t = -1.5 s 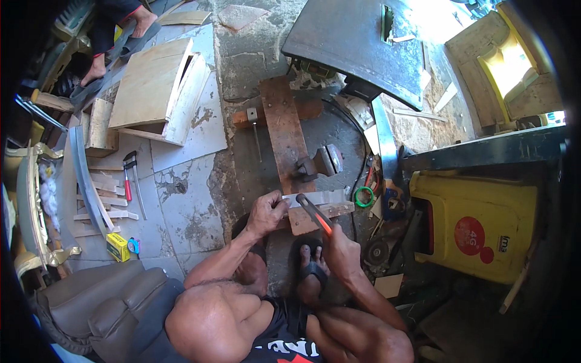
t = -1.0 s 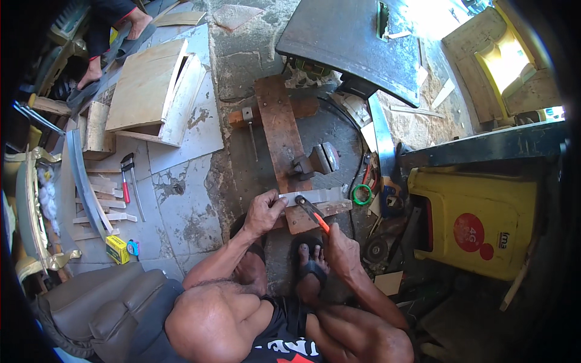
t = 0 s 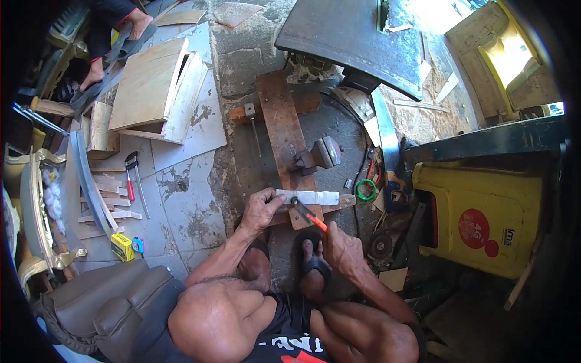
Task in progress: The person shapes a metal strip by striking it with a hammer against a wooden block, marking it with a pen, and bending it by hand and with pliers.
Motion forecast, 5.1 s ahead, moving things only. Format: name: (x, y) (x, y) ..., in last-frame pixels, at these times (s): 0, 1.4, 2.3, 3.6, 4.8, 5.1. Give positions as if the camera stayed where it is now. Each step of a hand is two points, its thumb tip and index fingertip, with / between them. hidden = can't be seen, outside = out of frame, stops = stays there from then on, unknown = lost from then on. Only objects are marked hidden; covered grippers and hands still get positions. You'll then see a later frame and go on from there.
flat silver metal strip: (307, 197) (294, 198) (313, 212) (337, 184) (320, 188) (295, 185)
orange-handled claw hammer: (315, 220) (328, 224) (379, 242) stops
left hand: (283, 198)/(277, 208) (268, 201)/(262, 211) (282, 192)/(278, 196) (336, 195)/(340, 167) (309, 179)/(318, 180) (278, 171)/(293, 174)
right hand: (325, 239)/(331, 235) (328, 234)/(337, 234) (348, 226)/(348, 212) (350, 311)/(349, 312) (324, 322)/(328, 323) (316, 333)/(327, 333)

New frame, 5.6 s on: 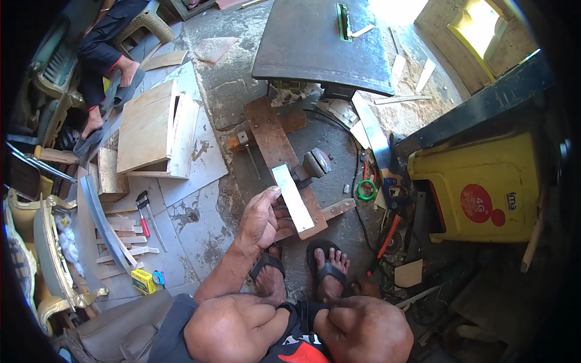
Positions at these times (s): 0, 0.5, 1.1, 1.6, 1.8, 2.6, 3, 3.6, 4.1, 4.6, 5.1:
green-handled scissors: hidden hidden hidden hidden hidden hidden hidden hidden (386, 285) (386, 273) (399, 283)
left hand: (274, 188)/(288, 188) (279, 188)/(292, 188) (277, 190)/(289, 189) (285, 200)/(285, 191) (284, 200)/(285, 191) (282, 199)/(282, 190) (283, 197)/(284, 187) (285, 198)/(286, 189) (288, 200)/(289, 192) (301, 200)/(299, 192) (291, 196)/(289, 189)
right hand: (331, 325)/(344, 328) (337, 321)/(348, 322) (339, 321)/(348, 320) (345, 286)/(347, 284) (344, 287)/(346, 284) (340, 287)/(342, 286) (340, 322)/(342, 321) (387, 273)/(390, 272) (385, 295)/(389, 285) (393, 275)/(396, 268) (403, 290)/(409, 274)

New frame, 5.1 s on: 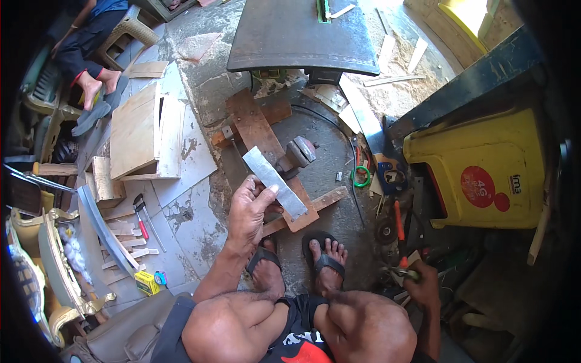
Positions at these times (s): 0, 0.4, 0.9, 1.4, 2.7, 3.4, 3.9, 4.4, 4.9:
flat silver metal strip: (275, 183) (280, 178) (261, 175) (254, 178) (263, 178) (268, 180) (272, 182) stops
green-handled scissors: (402, 273) (402, 196) (368, 184) (307, 226) (308, 224) (312, 227) stops
left hand: (280, 186)/(279, 180) (281, 183)/(280, 175) (256, 181)/(256, 173) (255, 181)/(255, 175) (264, 183)/(264, 176) (270, 184)/(271, 181) (273, 187)/(273, 182) stops
right hand: (407, 281)/(412, 263) (398, 225)/(393, 210) (348, 214)/(348, 175) (299, 237)/(307, 228) (300, 236)/(305, 227) (312, 242)/(310, 230) (312, 241)/(309, 227) (309, 242)/(308, 233) (307, 241)/(305, 229)

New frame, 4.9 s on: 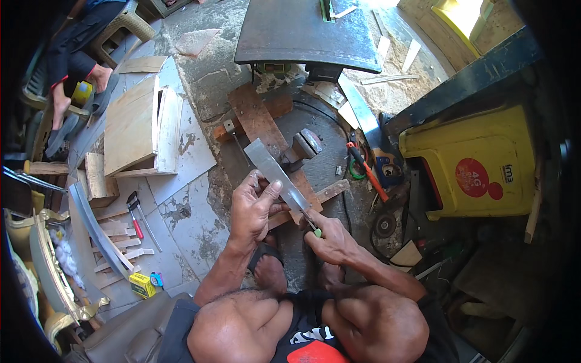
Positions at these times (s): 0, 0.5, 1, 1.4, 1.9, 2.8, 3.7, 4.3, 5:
flat silver metal strip: (277, 176) (274, 178) (244, 161) (267, 170) (274, 174) (272, 175) (273, 175) (270, 175) (287, 187)
green-handled scissors: (310, 223) (308, 224) (314, 208) (309, 194) (312, 191) (309, 191) (309, 191) (342, 182) (354, 181)
left hand: (278, 181)/(278, 177) (276, 181)/(274, 177) (250, 167)/(245, 161) (271, 172)/(265, 167) (279, 178)/(281, 169) (275, 178)/(274, 172) (275, 177)/(279, 171) (273, 178)/(268, 169) (293, 195)/(294, 177)
right hand: (309, 234)/(306, 222) (309, 233)/(306, 226) (312, 223)/(309, 211) (305, 215)/(298, 198) (306, 206)/(303, 188) (303, 205)/(301, 195) (303, 206)/(299, 195) (323, 191)/(320, 191) (330, 190)/(330, 183)

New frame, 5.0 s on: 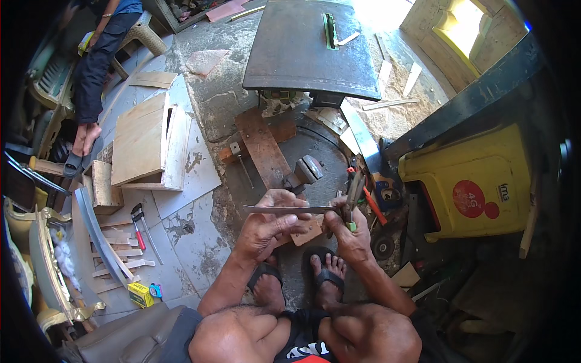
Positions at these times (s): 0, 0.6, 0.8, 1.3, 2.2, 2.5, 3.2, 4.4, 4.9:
flat silver metal strip: (286, 210) (269, 199) (267, 199) (272, 201) (272, 207) (272, 211) (286, 211) (290, 210) (288, 205)
green-handled scissors: (350, 205) (323, 219) (317, 220) (312, 218) (311, 222) (312, 225) (326, 223) (325, 220) (329, 216)
left hand: (291, 218)/(293, 200) (271, 195)/(283, 187) (267, 195)/(280, 185) (274, 197)/(286, 188) (278, 202)/(290, 194) (278, 205)/(292, 197) (290, 206)/(305, 200) (294, 207)/(307, 203) (293, 201)/(305, 195)
right hand: (327, 214)/(328, 207) (313, 233)/(311, 222) (305, 236)/(301, 224) (304, 232)/(301, 220) (305, 234)/(301, 220) (306, 236)/(303, 225) (316, 235)/(310, 220) (316, 232)/(314, 221) (318, 231)/(315, 218)

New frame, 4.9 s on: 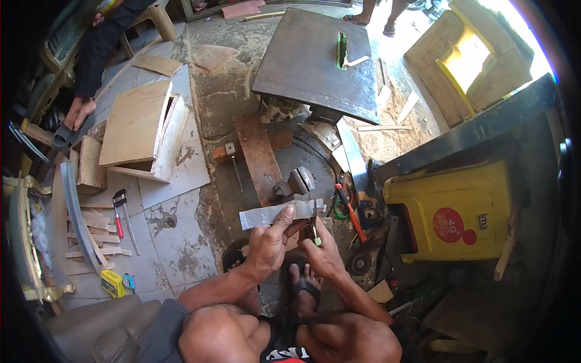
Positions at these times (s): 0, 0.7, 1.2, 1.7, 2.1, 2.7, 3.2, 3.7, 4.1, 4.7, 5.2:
flat silver metal strip: (281, 212) (262, 204) (267, 210) (270, 209) (267, 204) (270, 238) (281, 246) (270, 236) (264, 244) (277, 250) (283, 251)
green-handled scissors: (315, 228) (334, 208) (338, 212) (336, 207) (358, 212) (368, 259) (353, 299) (363, 329) (363, 329) hidden hidden
left hand: (286, 209)/(298, 204) (263, 199)/(276, 194) (280, 206)/(285, 198) (274, 205)/(287, 202) (266, 200)/(277, 198) (286, 233)/(291, 220) (266, 242)/(281, 234) (276, 221)/(277, 199) (271, 218)/(279, 210) (286, 222)/(286, 227) (304, 224)/(306, 230)
right hand: (304, 240)/(302, 228) (311, 215)/(307, 210) (310, 213)/(318, 212) (311, 213)/(313, 211) (314, 214)/(320, 214) (343, 272)/(352, 265) (315, 311)/(335, 298) (317, 340)/(332, 329) (310, 351)/(320, 346) (383, 309)/(387, 307) (391, 307)/(398, 303)

